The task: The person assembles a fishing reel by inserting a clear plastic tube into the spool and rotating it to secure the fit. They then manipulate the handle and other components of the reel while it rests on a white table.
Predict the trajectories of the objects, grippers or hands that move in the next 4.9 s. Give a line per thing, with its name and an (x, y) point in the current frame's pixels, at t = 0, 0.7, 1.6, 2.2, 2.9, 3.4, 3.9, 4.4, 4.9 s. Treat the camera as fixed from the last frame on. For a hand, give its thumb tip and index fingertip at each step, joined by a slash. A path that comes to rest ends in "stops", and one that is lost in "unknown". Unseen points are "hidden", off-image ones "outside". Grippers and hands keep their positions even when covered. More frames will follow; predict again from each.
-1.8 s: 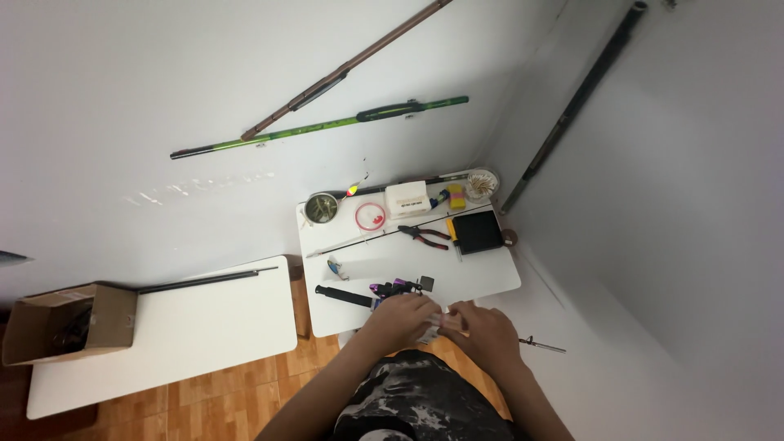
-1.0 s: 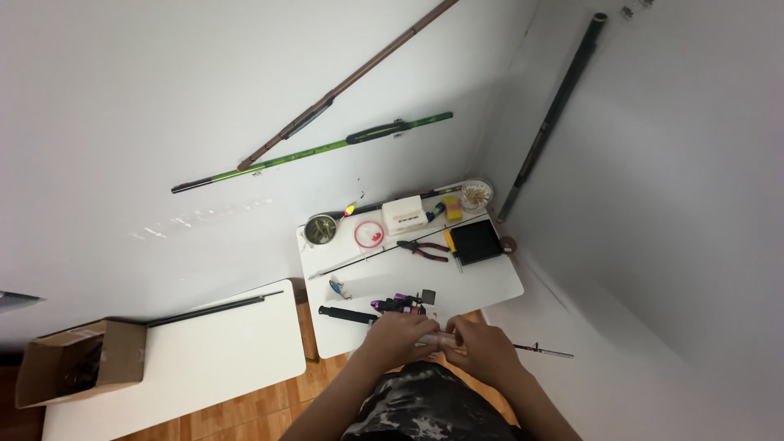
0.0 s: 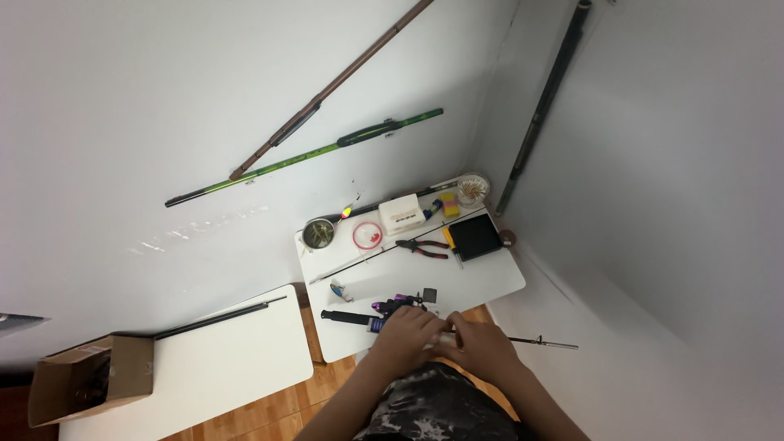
clear plastic tube with pink band: (441, 338) (436, 330) (435, 329) (436, 322) (437, 322) (437, 320) (441, 322) stops
left hand: (439, 349)/(441, 328) (432, 343)/(430, 321) (434, 339)/(425, 321) (420, 329)/(429, 312) (429, 330)/(426, 314) (414, 326)/(427, 308) (424, 328)/(428, 313) (426, 333)/(430, 315) (431, 332)/(432, 313)
right hand: (436, 350)/(453, 333) (447, 340)/(447, 326) (438, 343)/(451, 327) (451, 327)/(454, 321) (445, 341)/(452, 316) (445, 332)/(451, 315) (450, 334)/(460, 321) (454, 334)/(460, 315) (453, 340)/(464, 311)

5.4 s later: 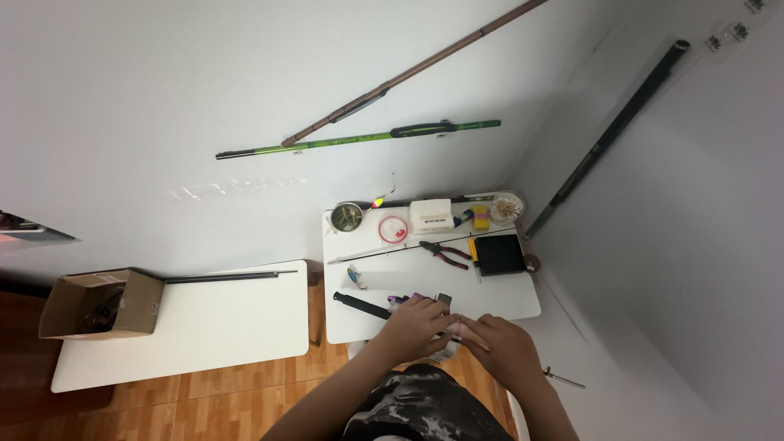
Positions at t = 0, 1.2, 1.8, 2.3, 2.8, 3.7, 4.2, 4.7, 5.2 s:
left hand: (449, 337)/(455, 320) (448, 340)/(445, 324) (442, 346)/(445, 318) (449, 339)/(445, 322) (438, 331)/(442, 316) (436, 334)/(442, 316) (431, 327)/(435, 312) (426, 323)/(437, 307) (435, 335)/(443, 318)
right hand: (465, 341)/(462, 318) (456, 342)/(469, 332) (458, 342)/(470, 331) (457, 350)/(471, 328) (456, 333)/(470, 336) (451, 356)/(464, 330) (459, 332)/(464, 324) (459, 336)/(461, 319) (458, 330)/(464, 327)

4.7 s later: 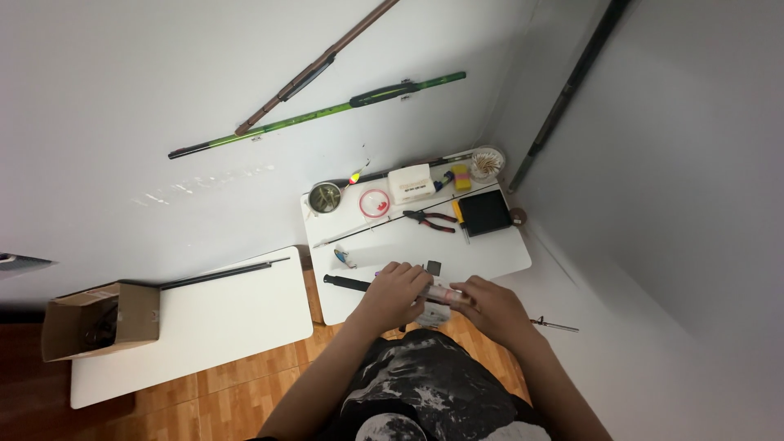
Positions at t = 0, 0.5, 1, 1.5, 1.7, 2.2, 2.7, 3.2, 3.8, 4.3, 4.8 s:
left hand: (419, 299)/(427, 282) (429, 309)/(434, 292) (437, 307)/(435, 289) (443, 315)/(435, 297) (441, 316)/(430, 295) (430, 306)/(432, 289) (434, 308)/(430, 290) (428, 310)/(436, 289) (431, 308)/(431, 295) (437, 313)/(434, 294) (433, 315)/(439, 293)
right hand: (454, 307)/(454, 289) (452, 301)/(459, 297) (451, 305)/(459, 300) (445, 320)/(459, 299) (450, 313)/(455, 299) (451, 314)/(460, 294) (454, 304)/(459, 296) (448, 307)/(462, 299) (446, 312)/(463, 301) (445, 310)/(462, 302) (447, 307)/(465, 309)

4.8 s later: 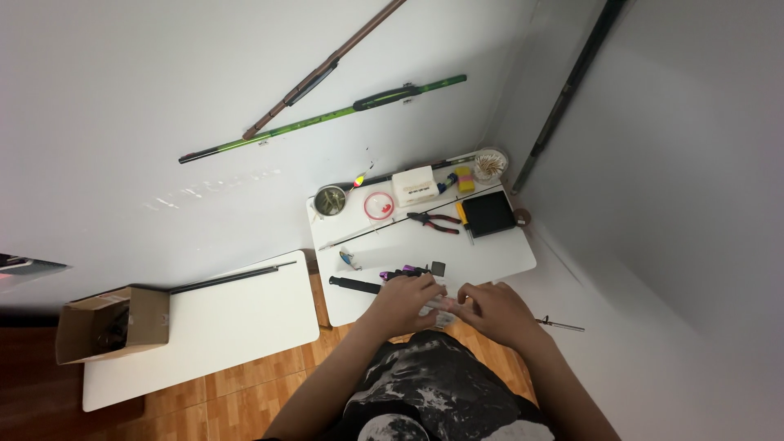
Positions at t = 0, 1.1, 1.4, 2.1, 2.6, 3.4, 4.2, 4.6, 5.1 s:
left hand: (436, 316)/(442, 294) (443, 313)/(431, 296) (430, 308)/(432, 289) (426, 302)/(433, 284) (428, 301)/(434, 283) (423, 294)/(432, 278) (433, 299)/(431, 280) (434, 304)/(437, 283) (443, 302)/(438, 288)
right hand: (450, 308)/(468, 310) (455, 318)/(464, 302) (457, 305)/(467, 303) (458, 304)/(466, 291) (459, 304)/(465, 294) (463, 296)/(467, 290) (457, 299)/(463, 287) (449, 301)/(451, 284) (444, 301)/(451, 288)

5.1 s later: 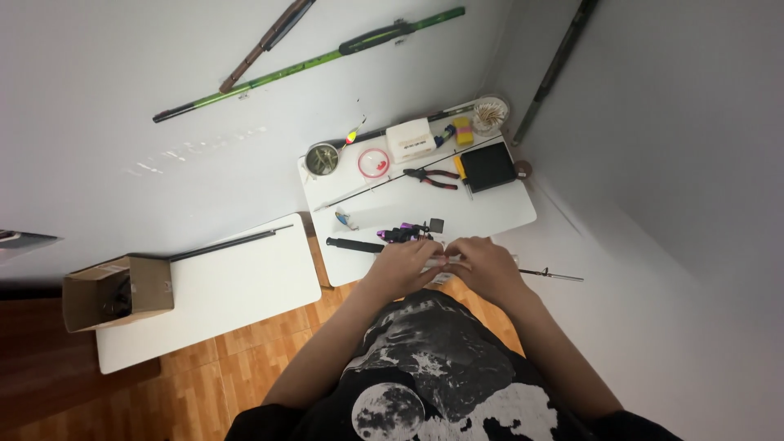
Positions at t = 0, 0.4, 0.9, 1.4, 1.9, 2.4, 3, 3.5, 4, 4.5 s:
clear plastic tube with pink band: (442, 262) (442, 267) (444, 266) (439, 267) (434, 249) (432, 243) (435, 247) (435, 240) (437, 238) (440, 237)
left hand: (443, 267)/(437, 253) (440, 280)/(437, 262) (444, 273)/(438, 258) (441, 273)/(428, 258) (434, 255)/(429, 235) (426, 251)/(421, 237) (428, 260)/(421, 240) (422, 250)/(418, 238) stops
right hand: (444, 267)/(451, 253) (444, 270)/(456, 262) (447, 279)/(455, 259) (444, 276)/(453, 257) (460, 255)/(466, 248) (460, 252)/(469, 235) (469, 253)/(480, 238) (479, 243)/(485, 221) (486, 237)/(488, 221) (485, 233)/(495, 216)

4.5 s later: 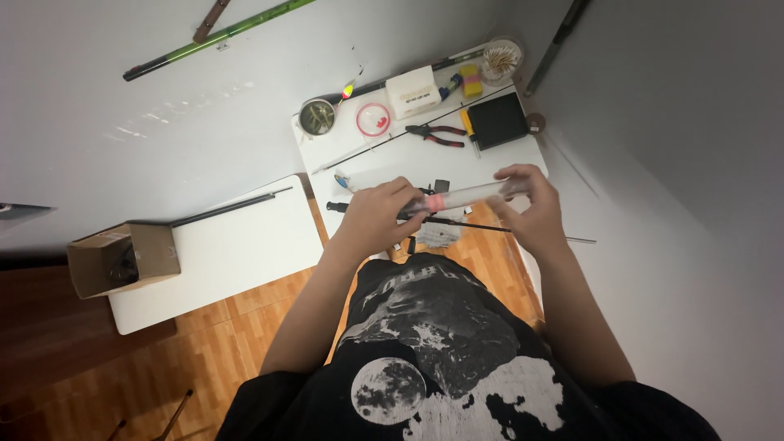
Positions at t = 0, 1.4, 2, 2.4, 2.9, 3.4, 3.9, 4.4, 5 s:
clear plastic tube with pink band: (442, 201) (448, 196) (453, 192) (456, 200) (452, 194) (454, 186) (446, 244) (422, 207) (427, 192)
left hand: (423, 217)/(420, 202) (414, 212)/(416, 186) (419, 210)/(415, 189) (419, 213)/(419, 183) (414, 207)/(413, 191) (416, 209)/(420, 186) (414, 246)/(417, 236) (402, 214)/(390, 219) (403, 204)/(402, 200)
right hand: (491, 196)/(502, 177) (508, 183)/(509, 180) (520, 181)/(516, 177) (519, 179)/(524, 171) (516, 183)/(521, 168) (438, 219)/(430, 195) (455, 205)/(454, 216) (447, 238)/(446, 235) (435, 256)/(423, 244)

